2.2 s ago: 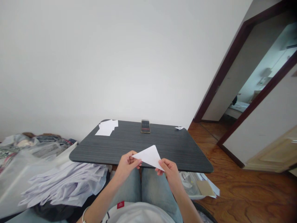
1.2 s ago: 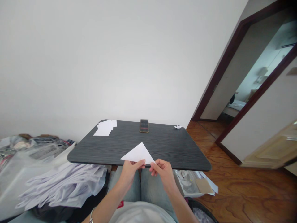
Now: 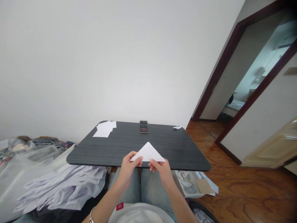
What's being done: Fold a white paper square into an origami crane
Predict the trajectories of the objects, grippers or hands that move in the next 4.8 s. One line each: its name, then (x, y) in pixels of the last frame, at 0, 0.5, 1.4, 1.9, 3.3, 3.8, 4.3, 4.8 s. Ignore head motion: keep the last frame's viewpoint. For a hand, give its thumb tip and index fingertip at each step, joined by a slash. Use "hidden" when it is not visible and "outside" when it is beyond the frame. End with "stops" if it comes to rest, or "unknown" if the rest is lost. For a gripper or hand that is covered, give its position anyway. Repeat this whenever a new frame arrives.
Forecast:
left hand: (143, 157)/(140, 158) (147, 164)/(146, 168) (145, 165)/(144, 169) (145, 165)/(144, 169) (146, 163)/(145, 154) (139, 161)/(138, 151) (133, 153)/(133, 148) (146, 164)/(145, 153)
right hand: (150, 159)/(149, 162) (147, 160)/(147, 167) (158, 159)/(159, 163) (158, 157)/(157, 163) (156, 158)/(157, 164) (160, 156)/(160, 162) (160, 155)/(161, 161) (156, 157)/(157, 163)

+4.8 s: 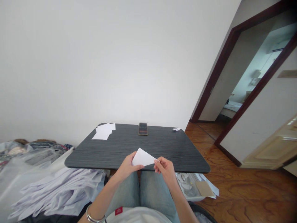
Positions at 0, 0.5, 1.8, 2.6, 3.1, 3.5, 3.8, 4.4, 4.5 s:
left hand: (144, 167)/(144, 156) (135, 162)/(135, 151) (144, 166)/(144, 170) (142, 163)/(140, 167) (141, 163)/(139, 168) (136, 161)/(132, 165) (136, 161)/(130, 166) (137, 153)/(139, 159) (138, 154)/(139, 160)
right hand: (154, 160)/(155, 166) (159, 157)/(159, 164) (148, 165)/(148, 171) (163, 156)/(160, 158) (159, 158)/(160, 163) stops

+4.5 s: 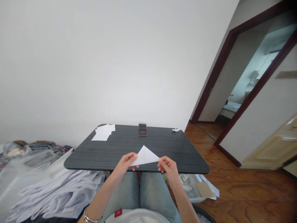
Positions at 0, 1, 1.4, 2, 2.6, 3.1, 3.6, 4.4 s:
white origami paper: (145, 157) (143, 157) (144, 157) (144, 160) (145, 161) (145, 161) (145, 163) (147, 164)
left hand: (138, 155)/(139, 161) (142, 163)/(142, 161) (139, 160)/(138, 162) (139, 157)/(141, 159) (137, 159)/(137, 159) (135, 159)/(137, 158) (140, 166)/(142, 160) (142, 168)/(145, 162)
right hand: (159, 159)/(159, 164) (158, 158)/(156, 157) (155, 157)/(150, 158) (150, 162)/(147, 158) (152, 161)/(152, 165) (152, 165)/(151, 161) (150, 168)/(150, 162) (149, 168)/(147, 163)

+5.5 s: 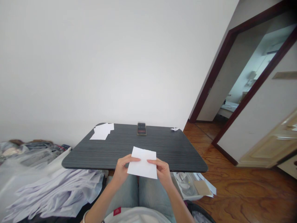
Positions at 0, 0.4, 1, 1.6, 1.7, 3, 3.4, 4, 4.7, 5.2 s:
white origami paper: (142, 163) (143, 164) (144, 157) stops
left hand: (138, 166)/(140, 162) (139, 169)/(142, 166) (141, 162)/(141, 160) (144, 160)/(142, 155) (144, 161)/(142, 156) (145, 163)/(142, 156) (145, 163)/(143, 157) (143, 159)/(142, 156) (141, 159)/(138, 154) (141, 158)/(137, 153)
right hand: (150, 167)/(148, 161) (148, 171)/(147, 166) (151, 162)/(148, 161) (150, 160)/(147, 158) (150, 160)/(147, 158) (149, 159)/(148, 161) (149, 159)/(148, 161) (149, 160)/(148, 161) (153, 157)/(151, 159) (153, 157)/(151, 159)

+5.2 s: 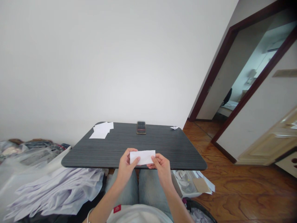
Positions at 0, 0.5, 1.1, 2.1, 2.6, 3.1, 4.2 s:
left hand: (141, 157)/(136, 152) (141, 157)/(135, 149) (143, 159)/(135, 145) (142, 159)/(135, 144) (141, 158)/(133, 143) (140, 158)/(132, 143) (143, 160)/(136, 145)
right hand: (152, 156)/(150, 158) (152, 156)/(151, 158) (151, 156)/(151, 160) (143, 163)/(148, 157) (149, 162)/(155, 156) (151, 162)/(157, 155) (146, 161)/(147, 165)

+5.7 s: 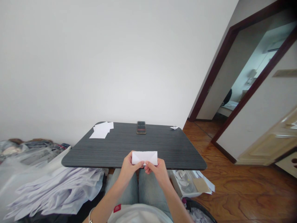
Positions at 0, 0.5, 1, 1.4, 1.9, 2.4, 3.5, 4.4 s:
left hand: (144, 162)/(140, 156) (145, 166)/(140, 152) (144, 165)/(139, 152) (139, 162)/(135, 150) (143, 165)/(144, 162) (144, 166)/(146, 163) (144, 165)/(143, 169) (135, 160)/(134, 165)

